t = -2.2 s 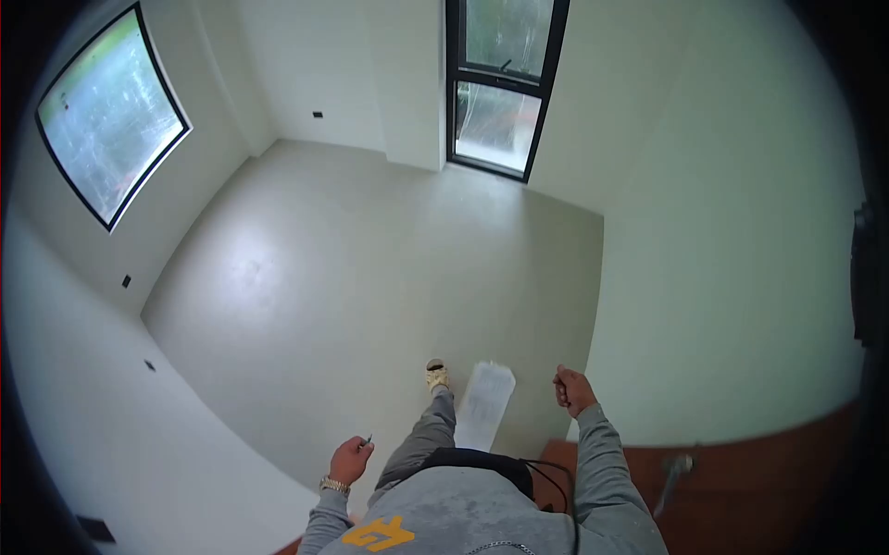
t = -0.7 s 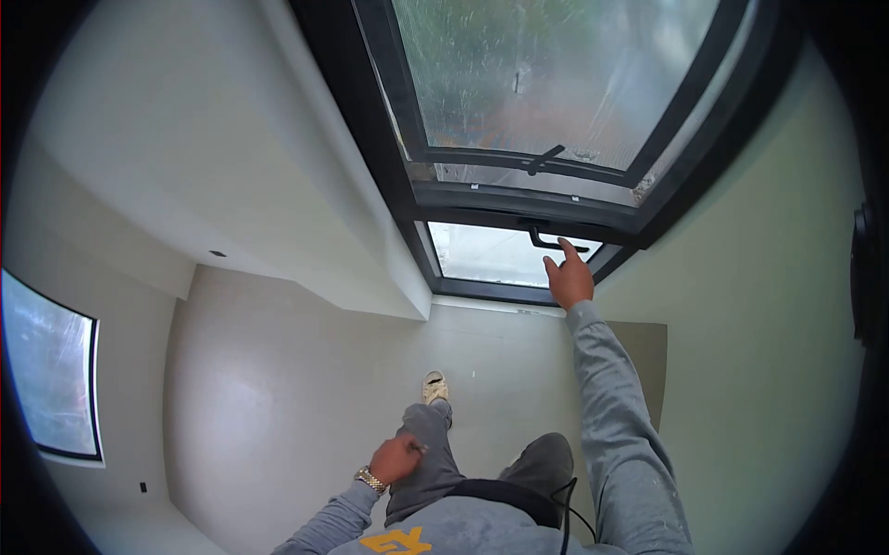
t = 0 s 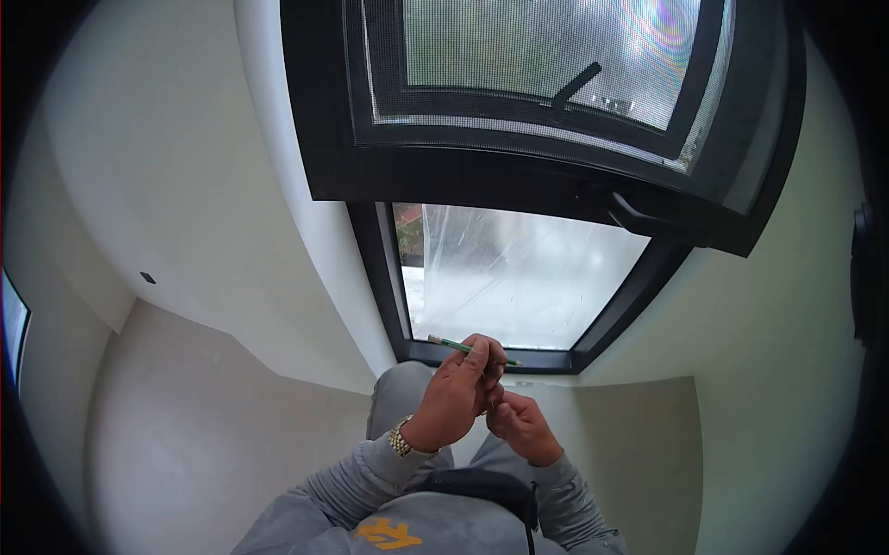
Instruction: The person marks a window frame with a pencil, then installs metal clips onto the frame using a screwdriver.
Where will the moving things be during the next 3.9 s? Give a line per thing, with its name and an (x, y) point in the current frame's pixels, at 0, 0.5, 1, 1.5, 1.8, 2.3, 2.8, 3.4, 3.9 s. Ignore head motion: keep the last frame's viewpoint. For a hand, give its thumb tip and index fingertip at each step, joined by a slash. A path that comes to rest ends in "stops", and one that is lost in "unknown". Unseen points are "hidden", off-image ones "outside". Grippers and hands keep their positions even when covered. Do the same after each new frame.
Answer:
green pencil: (469, 350) (408, 403) (381, 395) (364, 507) hidden hidden hidden hidden hidden
black-framed hinged window screen: (549, 62) (549, 62) (549, 62) (560, 54) (595, 51) (611, 9) outside hidden hidden
left hand: (476, 341)/(498, 358) (420, 395)/(427, 397) (401, 390)/(408, 384) (394, 486)/(408, 477) unknown
right hand: (499, 397)/(481, 412) (548, 439)/(543, 450) (590, 298)/(591, 270) (736, 386)/(714, 356) unknown

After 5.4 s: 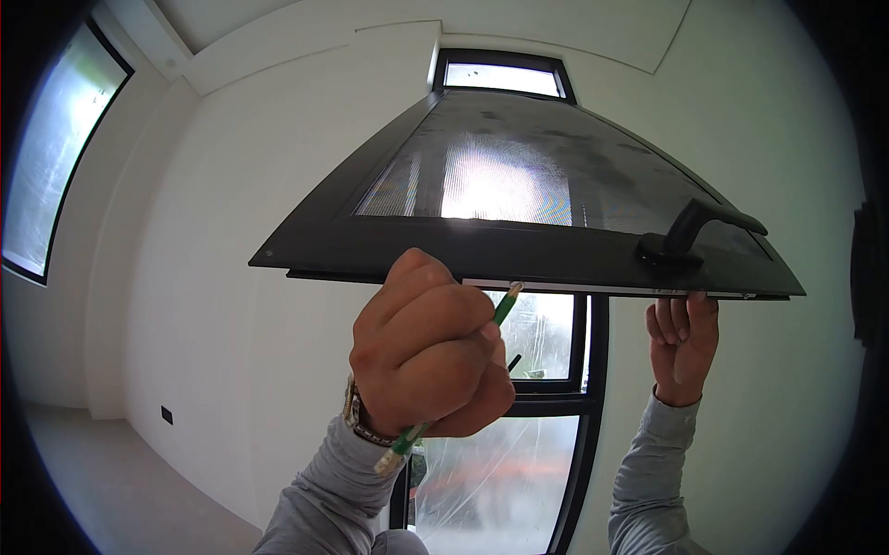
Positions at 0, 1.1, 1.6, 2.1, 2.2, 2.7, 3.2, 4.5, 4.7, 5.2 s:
green pencil: (451, 377) (360, 332) (354, 319) (585, 332) (679, 351) (734, 344) (712, 326) (703, 335) (714, 329) (693, 338)
black-framed hinged window screen: (517, 169) (495, 160) (492, 156) (565, 169) (600, 178) (630, 183) (619, 174) (611, 184) stops
left hand: (505, 330)/(487, 339) (402, 304)/(392, 296) (398, 297)/(387, 284) (620, 416)/(563, 356) (712, 400)/(664, 364) (746, 362)/(732, 341) (710, 334)/(718, 315) (702, 335)/(715, 328) (722, 334)/(721, 320) (682, 326)/(708, 328)
right hand: (699, 285)/(687, 321) (639, 297)/(641, 305) (641, 294)/(643, 307) (590, 306)/(606, 268) (601, 298)/(619, 258) (633, 299)/(626, 282) (625, 297)/(623, 273) (617, 319)/(615, 303) (624, 315)/(623, 299) (621, 311)/(618, 295)

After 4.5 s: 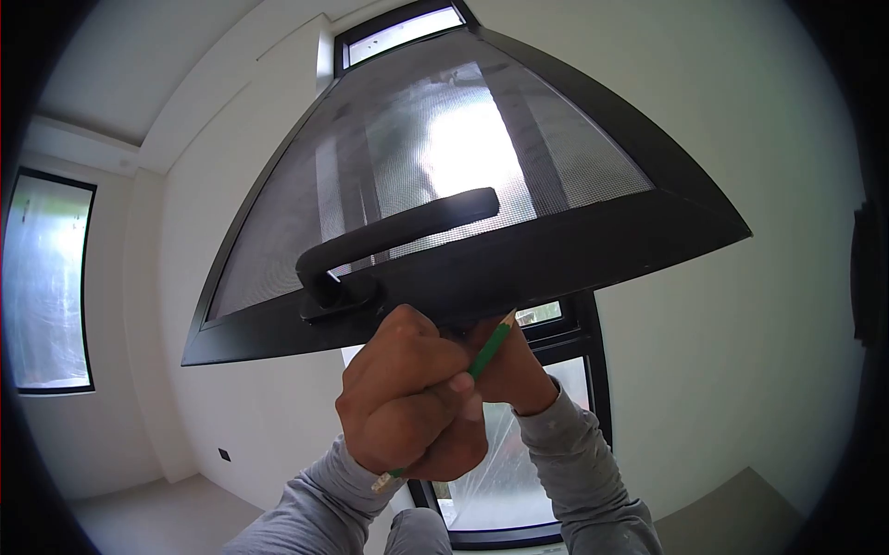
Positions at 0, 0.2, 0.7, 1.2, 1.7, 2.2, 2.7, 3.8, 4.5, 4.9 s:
green pencil: (447, 398) (449, 398) (440, 398) (404, 391) (406, 375) (351, 436) (362, 470) (412, 474) (437, 447) (441, 444)
black-framed hinged window screen: (424, 166) (424, 164) (421, 163) (409, 158) (405, 152) (425, 158) (398, 311) (448, 385) (453, 412) (450, 412)
left hand: (477, 387)/(464, 392) (494, 394)/(467, 384) (451, 371)/(450, 390) (439, 369)/(425, 377) (440, 364)/(418, 357) (372, 463)/(342, 434) (366, 468)/(368, 467) (417, 466)/(424, 461) (446, 435)/(441, 433) (449, 430)/(445, 430)
right hand: (420, 346)/(414, 330) (425, 342)/(418, 325) (416, 340)/(407, 324) (415, 353)/(407, 336) (418, 350)/(409, 329) (402, 332)/(393, 302) (411, 418)/(407, 414) (478, 413)/(476, 406) (489, 398)/(487, 392) (491, 404)/(490, 400)

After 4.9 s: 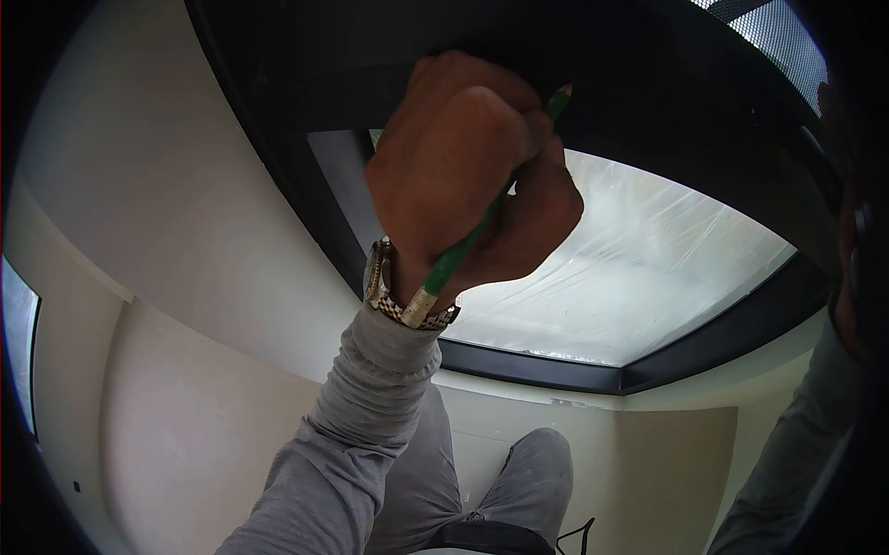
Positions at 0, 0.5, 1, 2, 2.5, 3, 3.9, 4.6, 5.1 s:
green pencil: (489, 208) (492, 209) (724, 361) (826, 307) (829, 283) (820, 288) hidden hidden hidden
black-framed hinged window screen: (583, 28) (579, 39) (811, 113) (713, 62) (700, 52) hidden hidden hidden hidden
left hand: (545, 126)/(533, 122) (547, 123)/(532, 120) (674, 318)/(674, 282) (787, 256)/(786, 265) (785, 229)/(788, 235) (747, 299)/(766, 289) unknown

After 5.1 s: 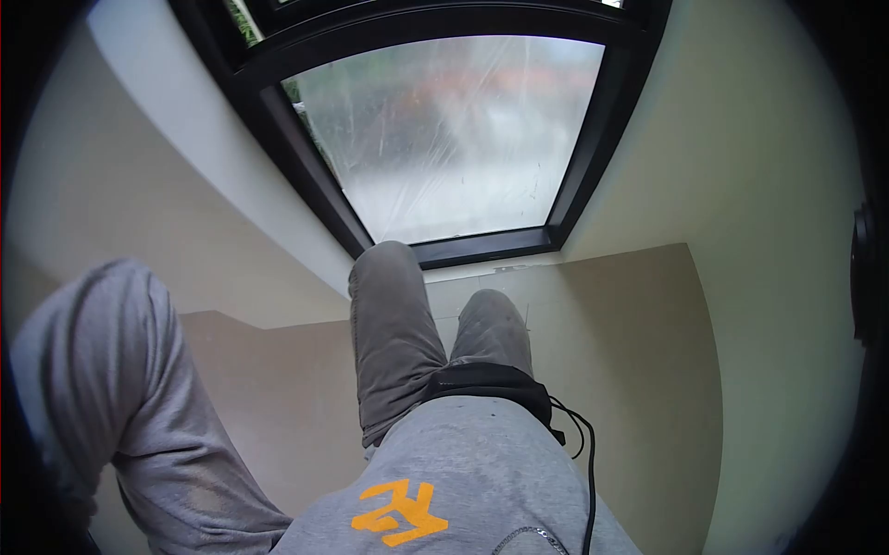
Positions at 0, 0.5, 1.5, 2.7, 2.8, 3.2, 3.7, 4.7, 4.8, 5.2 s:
green pencil: hidden (415, 226) (451, 286) (454, 237) stops
thin metal hex key: hidden (534, 303) (534, 303) (446, 206) (432, 226) (433, 225) (434, 224) (466, 243) (462, 248) (460, 254)
small silver metal clip: hidden hidden hidden (476, 237) (470, 229) (465, 244) (453, 216) (470, 206) stops
small silver metal clip: hidden hidden hidden (494, 247) (490, 241) (486, 252) (478, 233) (495, 208) (499, 205) (505, 211)

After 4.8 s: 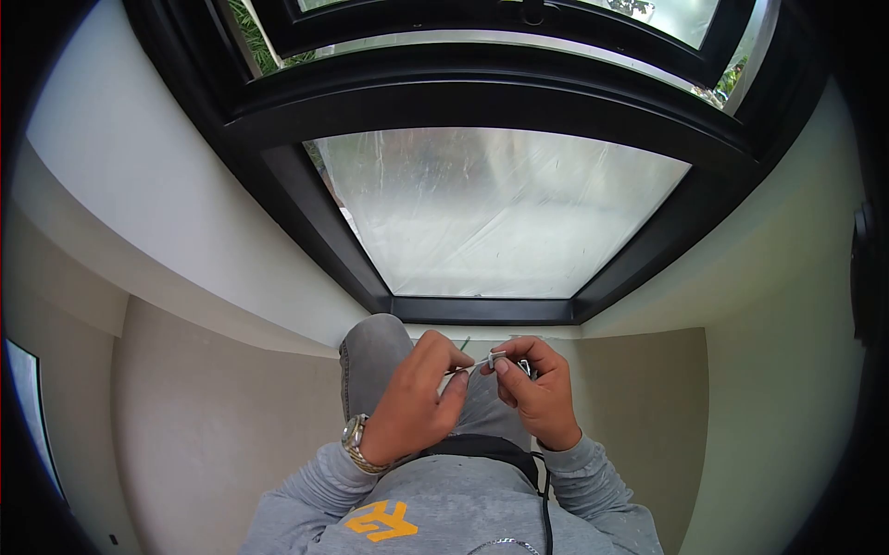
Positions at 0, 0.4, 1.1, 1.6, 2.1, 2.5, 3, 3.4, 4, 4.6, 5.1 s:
thin metal hex key: (472, 366) (468, 370) (470, 373) (471, 381) (474, 392) (487, 395) (482, 398) (482, 394) (462, 394) (441, 395) (428, 402)
small silver metal clip: (495, 359) (492, 368) (510, 360) (512, 373) (519, 366) (518, 374) (519, 378) (506, 381) (493, 374) (473, 374) (450, 398)
small silver metal clip: (526, 368) (531, 382) (550, 372) (546, 387) (555, 377) (555, 382) (558, 389) (544, 390) (531, 384) (531, 382) hidden
left hand: (467, 376)/(464, 368) (474, 379)/(469, 370) (474, 378)/(475, 371) (452, 374)/(455, 397) (473, 400)/(469, 396) (481, 397)/(485, 392) (487, 414)/(479, 412) (486, 400)/(480, 391) (478, 386)/(477, 385) (460, 382)/(460, 378) (450, 400)/(456, 389)
right hand: (500, 363)/(495, 353) (494, 374)/(498, 364) (514, 370)/(516, 361) (515, 375)/(519, 365) (522, 372)/(525, 360) (522, 380)/(520, 368) (524, 386)/(525, 373) (509, 388)/(511, 376) (498, 376)/(498, 366) (473, 383)/(480, 359) (448, 416)/(454, 390)

